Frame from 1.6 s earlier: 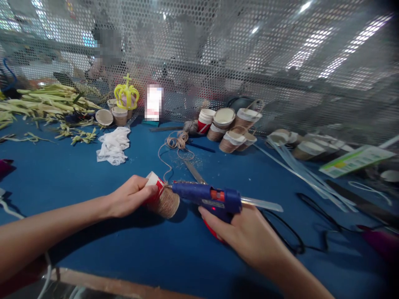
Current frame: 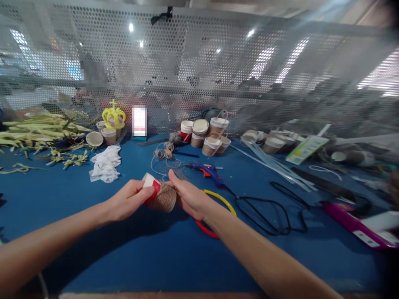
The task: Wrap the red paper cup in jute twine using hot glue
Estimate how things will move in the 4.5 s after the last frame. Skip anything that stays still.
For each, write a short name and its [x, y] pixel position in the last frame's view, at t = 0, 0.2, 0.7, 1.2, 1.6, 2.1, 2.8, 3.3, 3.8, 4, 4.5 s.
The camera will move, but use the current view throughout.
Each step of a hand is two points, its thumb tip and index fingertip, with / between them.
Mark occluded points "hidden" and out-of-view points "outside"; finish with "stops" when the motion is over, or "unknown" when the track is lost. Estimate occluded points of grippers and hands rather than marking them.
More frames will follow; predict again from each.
red paper cup partly wrapped in twine: [160, 194] [160, 200] [157, 206] [157, 209] [158, 210] [157, 212] [159, 202] [157, 203] [156, 201] [156, 201] [158, 207]
left hand: [155, 187]/[154, 202] [153, 191]/[148, 206] [152, 194]/[146, 209] [154, 196]/[150, 213] [153, 200]/[142, 218] [152, 202]/[141, 221] [135, 178]/[134, 183] [147, 181]/[149, 181] [152, 185]/[151, 195] [160, 204]/[160, 201] [156, 215]/[156, 207]
right hand: [169, 169]/[154, 192] [169, 175]/[160, 181] [163, 187]/[163, 190] [161, 189]/[162, 191] [160, 192]/[161, 194] [160, 190]/[159, 196] [169, 183]/[169, 190] [166, 189]/[165, 194] [167, 189]/[166, 193] [164, 191]/[164, 195] [163, 191]/[165, 197]

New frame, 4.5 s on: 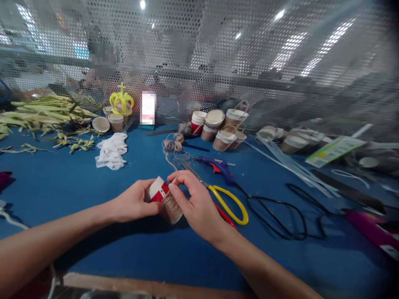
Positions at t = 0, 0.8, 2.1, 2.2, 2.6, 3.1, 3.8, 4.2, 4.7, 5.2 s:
red paper cup partly wrapped in twine: [166, 200] [167, 203] [166, 200] [169, 203] [179, 224] [171, 194] [169, 191] [173, 201] [169, 197] [170, 196]
loose jute twine: [174, 147] [175, 147] [174, 147] [174, 148] [171, 148] [174, 149] [183, 153] [152, 158] [164, 155] [167, 161]
left hand: [164, 208]/[164, 200] [165, 212]/[164, 203] [168, 201]/[167, 202] [169, 204]/[168, 206] [174, 229]/[172, 237] [166, 200]/[167, 204] [165, 194]/[170, 189] [169, 204]/[171, 206] [169, 199]/[173, 198] [168, 200]/[171, 200]
right hand: [173, 184]/[175, 191] [174, 186]/[175, 193] [176, 175]/[168, 186] [171, 173]/[163, 182] [140, 165]/[138, 177] [173, 165]/[173, 171] [197, 190]/[184, 180] [144, 142]/[136, 143] [183, 131]/[187, 140] [219, 172]/[220, 170]

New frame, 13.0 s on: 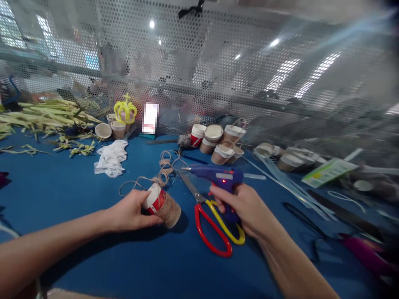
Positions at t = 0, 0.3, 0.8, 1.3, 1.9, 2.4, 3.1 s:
red paper cup partly wrapped in twine: [163, 206] [163, 206] [162, 206] [164, 205] [163, 206] [165, 213] [166, 216]
blue hot glue gun: [221, 179] [220, 173] [222, 188] stops
left hand: [162, 222]/[161, 213] [163, 222]/[163, 213] [162, 221]/[165, 213] [162, 222]/[162, 212] [163, 223]/[161, 210] [165, 228]/[165, 212] [165, 232]/[166, 221]
right hand: [210, 186]/[218, 196] [216, 173]/[215, 182] [201, 225]/[207, 244] [163, 176]/[160, 184] [164, 172]/[166, 178] [179, 184]/[181, 183] [175, 186]/[177, 185]

